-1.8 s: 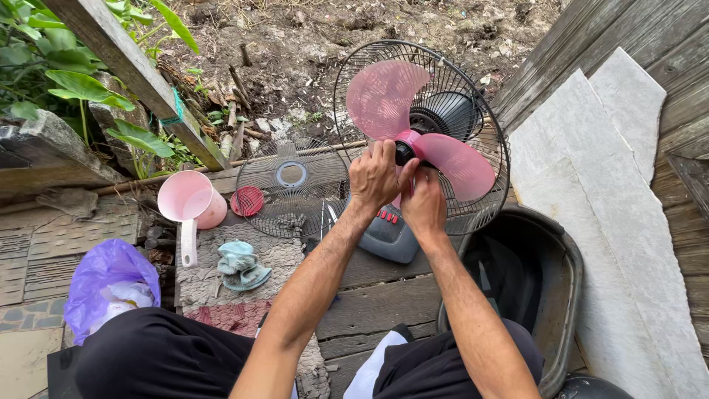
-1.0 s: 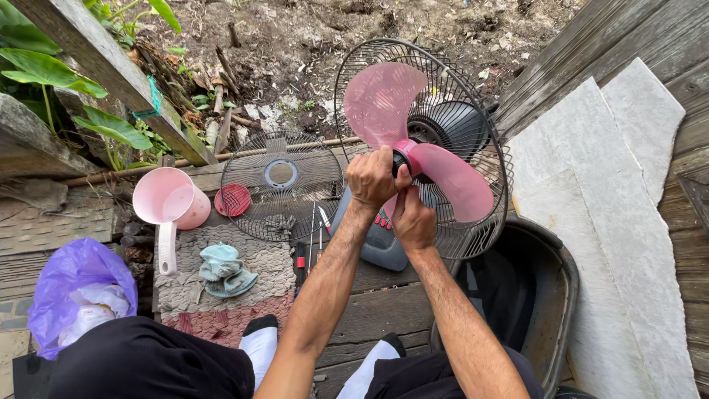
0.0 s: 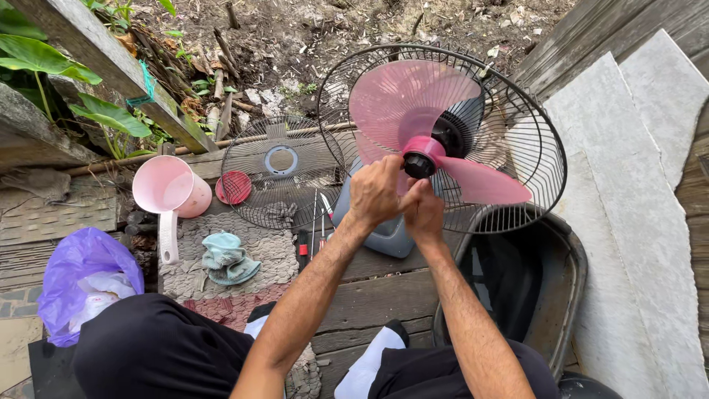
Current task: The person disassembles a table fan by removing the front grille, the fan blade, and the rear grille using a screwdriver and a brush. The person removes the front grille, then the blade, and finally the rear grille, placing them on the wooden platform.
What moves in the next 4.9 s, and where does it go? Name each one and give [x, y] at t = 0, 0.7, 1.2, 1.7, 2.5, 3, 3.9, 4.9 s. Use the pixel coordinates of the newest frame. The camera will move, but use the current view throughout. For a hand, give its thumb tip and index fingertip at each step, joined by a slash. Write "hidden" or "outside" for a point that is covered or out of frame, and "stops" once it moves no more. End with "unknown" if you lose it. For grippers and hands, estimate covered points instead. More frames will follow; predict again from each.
table fan with pink blades: [432, 144] [432, 146] [452, 128] [457, 127] [473, 144] stops
black brush with red collar: [302, 250] [302, 250] [302, 250] [302, 250] [302, 250] [309, 246] [402, 249] [392, 155]
left hand: [425, 183]/[398, 164] [335, 121]/[332, 102] [377, 166]/[368, 146] [377, 168]/[369, 143] [301, 228]/[296, 205] [295, 234]/[288, 213] [298, 222]/[294, 205] [335, 191]/[330, 178]
right hand: [410, 186]/[409, 183] [450, 182]/[451, 183] [479, 150]/[490, 159] [470, 166]/[502, 154] [331, 273]/[337, 269] [323, 254]/[330, 255] [435, 259]/[435, 248] [412, 193]/[416, 181]

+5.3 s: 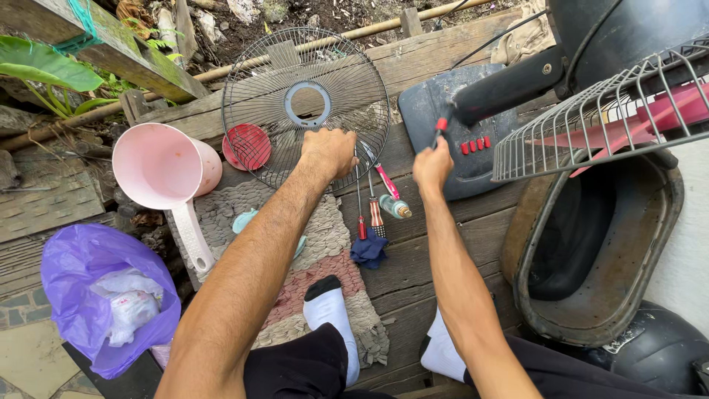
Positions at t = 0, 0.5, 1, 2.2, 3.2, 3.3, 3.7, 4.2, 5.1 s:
table fan with pink blades: [604, 89] [604, 89] [604, 89] [604, 89] [604, 89] [604, 89] [604, 89] [563, 109] [566, 69]
black brush with red collar: [441, 126] [416, 46] [402, 40] [419, 119] [559, 241] [583, 236] [708, 166] outside outside
left hand: [356, 164]/[345, 143] [351, 158]/[338, 139] [353, 150]/[345, 125] [409, 139]/[407, 113] [413, 216]/[419, 178] [405, 218]/[410, 180] [381, 208]/[376, 172] [421, 138]/[421, 109] [496, 86]/[492, 67]
right hand: [425, 147]/[434, 132] [418, 80]/[424, 64] [405, 81]/[408, 65] [439, 145]/[442, 149] [603, 267]/[624, 261] [626, 267]/[646, 259] [698, 223]/[685, 229] [613, 148]/[619, 158] [660, 106]/[680, 128]

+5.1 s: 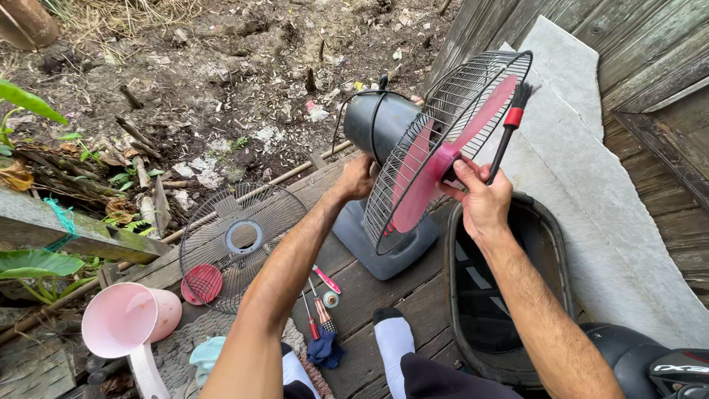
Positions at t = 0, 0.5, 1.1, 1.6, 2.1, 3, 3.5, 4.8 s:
table fan with pink blades: [410, 155] [403, 128] [395, 94] [378, 88] [356, 91] [364, 95] [363, 92] [359, 91]
black brush with red collar: [512, 121] [510, 52] [492, 10] [464, 16] [433, 63] [340, 183] [366, 161] hidden
left hand: [387, 174]/[382, 161] [391, 149]/[379, 131] [378, 114]/[360, 99] [362, 110]/[344, 101] [351, 111]/[331, 100] [352, 110]/[339, 101] [351, 106]/[340, 98] [349, 106]/[335, 93]
right hand: [461, 165]/[482, 175] [466, 108]/[481, 111] [459, 70]/[472, 73] [433, 65]/[447, 74] [427, 101]/[415, 108] [357, 195]/[359, 191] [384, 175]/[387, 173] [325, 172]/[332, 173]

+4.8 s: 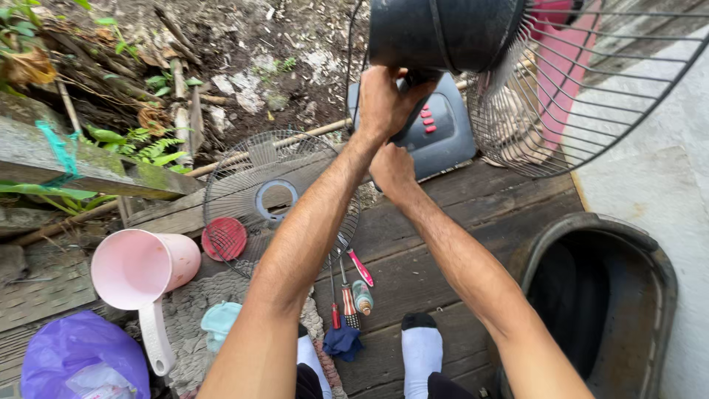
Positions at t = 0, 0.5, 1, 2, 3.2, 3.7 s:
black brush with red collar: hidden hidden [386, 143] [407, 162] [437, 148] [432, 129]
left hand: [437, 80]/[421, 55] [430, 83]/[418, 58] [423, 94]/[415, 61] stops
right hand: [375, 147]/[382, 149] [388, 175]/[392, 169] [400, 164]/[407, 162] [426, 172]/[431, 169] [460, 163]/[461, 157] [459, 148]/[459, 143]

